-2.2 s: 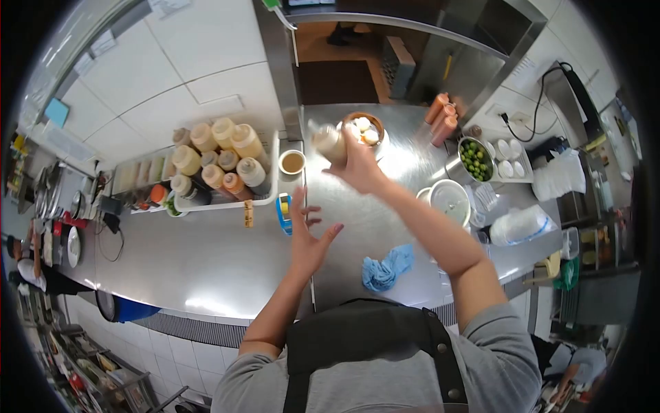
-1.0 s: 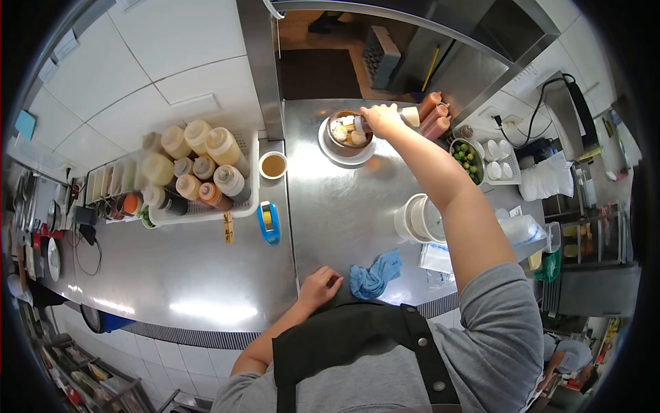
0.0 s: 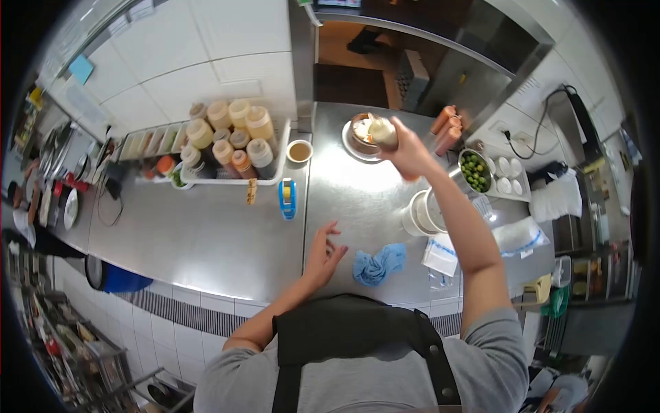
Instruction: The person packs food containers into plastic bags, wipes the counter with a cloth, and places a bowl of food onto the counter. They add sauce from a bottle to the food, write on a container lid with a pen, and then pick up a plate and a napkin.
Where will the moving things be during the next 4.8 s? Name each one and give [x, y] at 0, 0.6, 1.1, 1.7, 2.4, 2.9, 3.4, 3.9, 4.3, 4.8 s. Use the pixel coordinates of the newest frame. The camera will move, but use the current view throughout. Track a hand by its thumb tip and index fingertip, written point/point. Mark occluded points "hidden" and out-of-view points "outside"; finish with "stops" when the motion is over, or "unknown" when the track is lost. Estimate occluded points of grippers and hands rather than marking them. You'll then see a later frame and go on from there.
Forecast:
squeeze bottle of brown sauce: [393, 146] [416, 134] [387, 159] [289, 243] [200, 164] hidden hidden hidden hidden hidden
white paper order ticket: hidden hidden hidden hidden outside outside outside outside [429, 205] [563, 248]
left hand: [347, 249]/[337, 224] [323, 250]/[321, 240] [340, 227]/[333, 210] [288, 240]/[275, 220] [210, 154]/[196, 157] outside [269, 9]/outside [282, 15]/outside [424, 247]/[435, 224] [484, 283]/[500, 267]
right hand: [379, 154]/[383, 122] [397, 130]/[398, 119] [379, 168]/[382, 128] [334, 288]/[355, 227] [364, 291]/[372, 252] [361, 279]/[359, 241] [371, 297]/[374, 261] [368, 310]/[372, 273] [449, 287]/[480, 261] [561, 258]/[568, 253]

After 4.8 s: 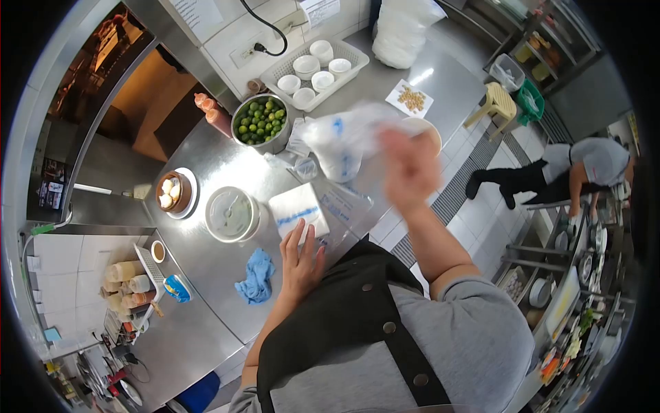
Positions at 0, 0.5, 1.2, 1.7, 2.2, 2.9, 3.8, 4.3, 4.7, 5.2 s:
white paper order ticket: [366, 124] [304, 96] [305, 120] stops
white tub of orange food: [424, 137] [424, 137] [424, 137] [424, 137] [417, 138] [414, 141] [386, 207] [211, 279] [216, 266] [215, 267]
translucent round plastic lid: hidden [381, 111] [378, 121] [373, 88] [419, 133] [413, 138] [385, 207] [207, 279] [212, 266] [213, 267]
blue-striped plastic sleeve of lids: [336, 148] [336, 148] [336, 148] [336, 148] [336, 148] [336, 148] [336, 148] [338, 143] [365, 118] [398, 96]
left hand: [319, 249]/[311, 226] [349, 223]/[355, 203] [351, 226]/[357, 209] [360, 216]/[367, 203] [399, 153]/[387, 141] [401, 147]/[395, 131] [362, 218]/[358, 193] [211, 300]/[202, 286] [215, 287]/[212, 283] [272, 269]/[272, 271]
right hand: [386, 137]/[385, 122] [313, 104]/[304, 94] [374, 104]/[373, 101] [386, 73]/[389, 70] [429, 159]/[430, 150] [403, 155]/[406, 119] [410, 198]/[410, 191] [339, 191]/[356, 151] [348, 154]/[375, 131] [376, 136]/[398, 112]

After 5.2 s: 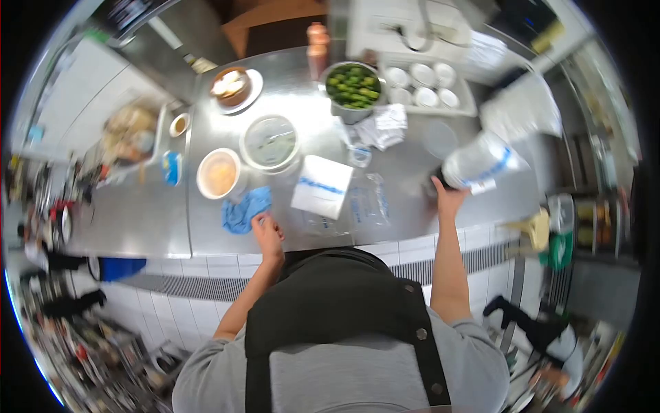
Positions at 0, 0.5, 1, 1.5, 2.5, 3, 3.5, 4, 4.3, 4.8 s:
white tub of orange food: [220, 173] [220, 173] [220, 173] [220, 173] [220, 173] [220, 173] [229, 172] [224, 174] [197, 171] [227, 174]
translucent round plastic lid: [219, 172] [219, 172] [219, 172] [219, 172] [219, 172] [219, 172] [228, 171] [223, 173] [195, 170] [226, 173]
blue tape dispenser: [172, 167] [171, 168] [177, 181] [184, 197] [182, 177] stops
strip of clear tape: hidden hidden hidden hidden [148, 223] [190, 198] [229, 171] hidden hidden hidden
left hand: [268, 214]/[266, 215] [179, 178]/[168, 183] [182, 188]/[168, 188] [177, 218]/[181, 212] [187, 193]/[184, 191] [165, 172]/[161, 165] [215, 160]/[212, 147] [203, 170]/[216, 166] [177, 172]/[195, 161] [208, 188]/[215, 183]
right hand: [435, 178]/[465, 173] [420, 206]/[436, 201] [195, 241]/[186, 227] [183, 199]/[192, 201] [162, 249]/[166, 247] [231, 224]/[242, 231] [243, 185]/[254, 188] [227, 181]/[235, 173] [211, 184]/[223, 174] [479, 15]/[500, 14]

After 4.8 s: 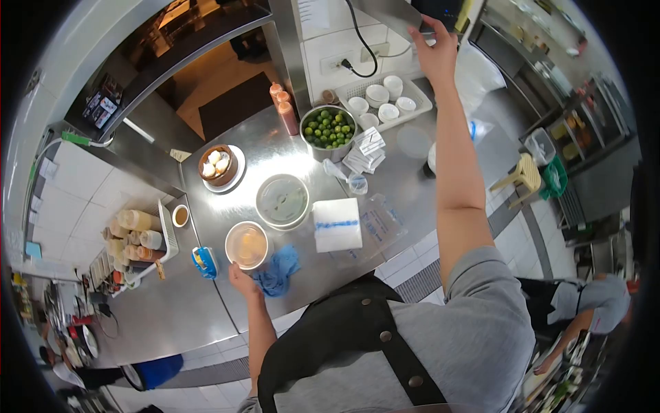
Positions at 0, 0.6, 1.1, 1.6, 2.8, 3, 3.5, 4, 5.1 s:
black marker pen with blue label: hidden [465, 87] [261, 238] [231, 251] [249, 242] [249, 241] stops
left hand: [234, 264]/[238, 257] [229, 259]/[224, 246] [262, 252]/[265, 253] [238, 255]/[242, 268] [247, 261]/[253, 269] [247, 261]/[253, 269] [246, 260]/[252, 270] [246, 260]/[251, 269] [243, 264]/[248, 272]
right hand: [411, 29]/[424, 20] [456, 88]/[470, 76] [255, 242]/[254, 238] [215, 248]/[220, 254] [234, 244]/[247, 245] [235, 243]/[247, 244] [236, 240]/[248, 241] stops

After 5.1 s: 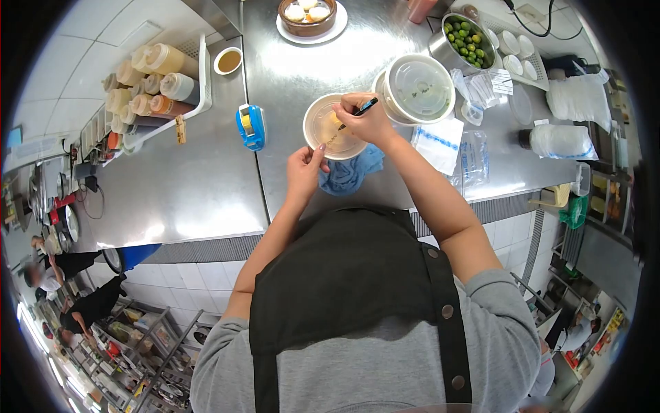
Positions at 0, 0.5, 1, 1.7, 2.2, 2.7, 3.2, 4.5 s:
black marker pen with blue label: [358, 114] [358, 114] [368, 105] [349, 123] [352, 130] [346, 132] [359, 142] hidden
black pen cap: hidden hidden hidden hidden [279, 162] [296, 164] [315, 168] hidden
left hand: [324, 145]/[325, 158] [323, 144]/[325, 159] [321, 146]/[324, 161] [287, 160]/[289, 156] [287, 167]/[274, 147] [300, 173]/[290, 155] [316, 173]/[317, 163] [380, 172]/[379, 157]
right hand: [335, 106]/[356, 115] [337, 109]/[356, 116] [343, 97]/[363, 109] [318, 116]/[333, 126] [324, 117]/[341, 130] [320, 124]/[341, 133] [328, 123]/[353, 141] [617, 132]/[622, 129]

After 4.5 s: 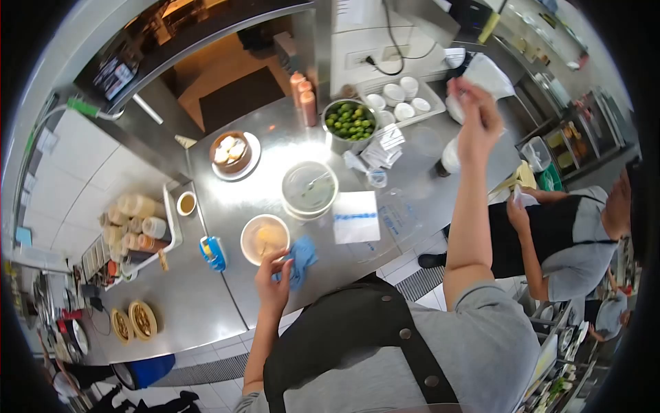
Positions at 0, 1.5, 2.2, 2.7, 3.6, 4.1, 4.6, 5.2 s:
white tub of orange food: [265, 240] [267, 240] [270, 224] [289, 210] hidden hidden hidden hidden
translucent round plastic lid: [265, 240] [266, 238] [271, 223] [288, 208] hidden hidden hidden hidden
left hand: [289, 261]/[283, 251] [257, 261]/[257, 260] [255, 240]/[250, 237] [296, 250]/[295, 247] [487, 383]/[484, 383] [514, 365]/[512, 364] [521, 349]/[520, 348] [522, 350]/[520, 348]
right hand: [461, 96]/[463, 87] [386, 225]/[395, 194] [391, 232]/[400, 207] [396, 283]/[416, 269] outside outside [510, 411]/[503, 412] [528, 410]/[522, 412]

